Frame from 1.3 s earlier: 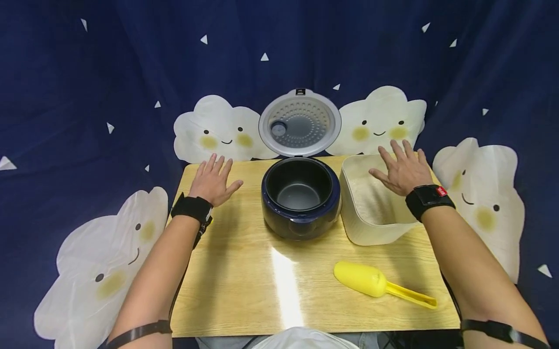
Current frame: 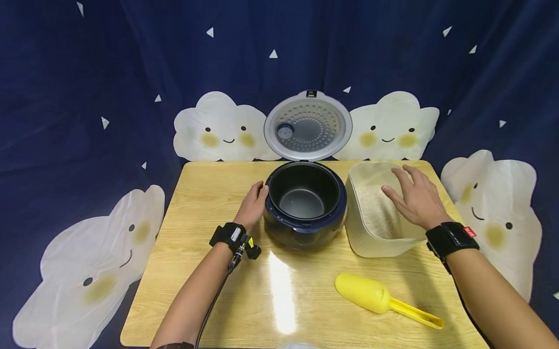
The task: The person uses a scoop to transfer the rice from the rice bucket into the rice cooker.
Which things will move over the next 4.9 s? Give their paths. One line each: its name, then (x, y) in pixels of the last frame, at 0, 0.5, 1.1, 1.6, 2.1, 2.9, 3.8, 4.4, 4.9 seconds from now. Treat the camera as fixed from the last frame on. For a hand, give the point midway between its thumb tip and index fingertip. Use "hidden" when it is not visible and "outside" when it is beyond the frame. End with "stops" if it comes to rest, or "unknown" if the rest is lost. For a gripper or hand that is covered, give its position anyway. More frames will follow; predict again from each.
yellow plastic scoop: (374, 297) (374, 297) (374, 297) (374, 297) (374, 297) (374, 297) (373, 296) (380, 270) (387, 257)
right hand: (391, 178) (383, 189) (382, 210) (386, 242) (374, 286) (390, 298) (386, 308) (390, 292) (401, 276)

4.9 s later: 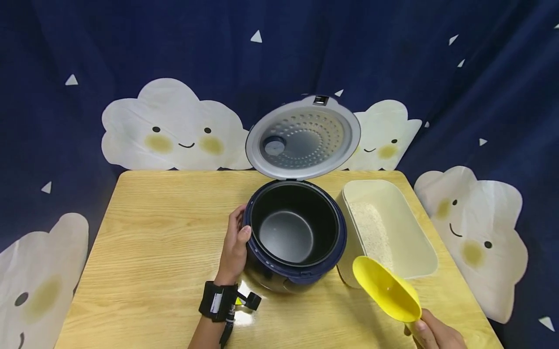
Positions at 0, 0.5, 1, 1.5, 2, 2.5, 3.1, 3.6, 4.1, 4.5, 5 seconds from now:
yellow plastic scoop: (397, 300) (424, 258) (417, 235) (410, 232) (405, 228) (403, 236) (404, 247) (403, 257) (394, 259) (390, 257) (380, 253)
right hand: (414, 321) (431, 286) (428, 261) (422, 254) (416, 249) (419, 255) (421, 264) (421, 267) (409, 269) (403, 269) (391, 264)

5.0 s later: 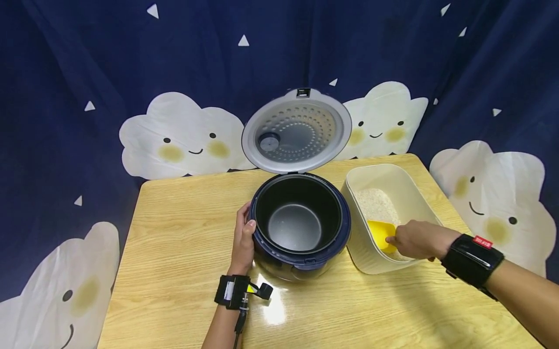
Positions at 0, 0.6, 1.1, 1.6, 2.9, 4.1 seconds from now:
yellow plastic scoop: (383, 237) (377, 230) (376, 226) stops
right hand: (399, 248) (390, 242) (384, 240) (382, 234) (383, 232) (387, 237)

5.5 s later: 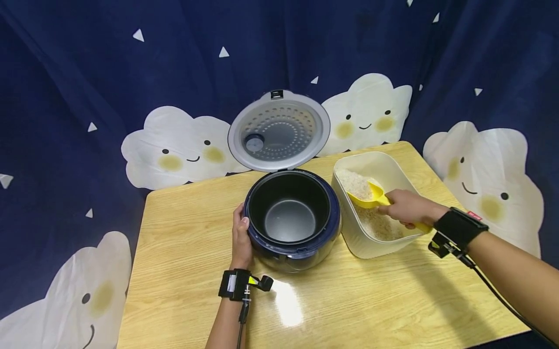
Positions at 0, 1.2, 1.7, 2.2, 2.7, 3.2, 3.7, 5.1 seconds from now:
yellow plastic scoop: (369, 194) (390, 190) (386, 193) (344, 198) (311, 204) (304, 203) (306, 198) (312, 174)
right hand: (381, 213) (403, 213) (399, 217) (368, 221) (343, 222) (337, 217) (340, 209) (349, 183)

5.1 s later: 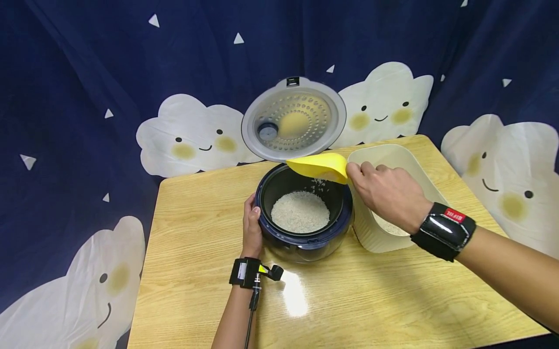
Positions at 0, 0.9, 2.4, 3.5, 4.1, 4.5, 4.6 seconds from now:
yellow plastic scoop: (326, 167) (342, 168) (405, 207) (404, 215) (405, 219) stops
right hand: (364, 177) (377, 184) (430, 222) (426, 228) stops

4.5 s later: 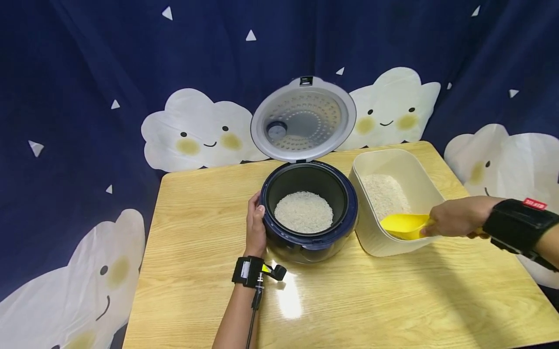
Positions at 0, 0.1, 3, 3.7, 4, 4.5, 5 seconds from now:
yellow plastic scoop: (409, 226) (409, 226) hidden (389, 203) stops

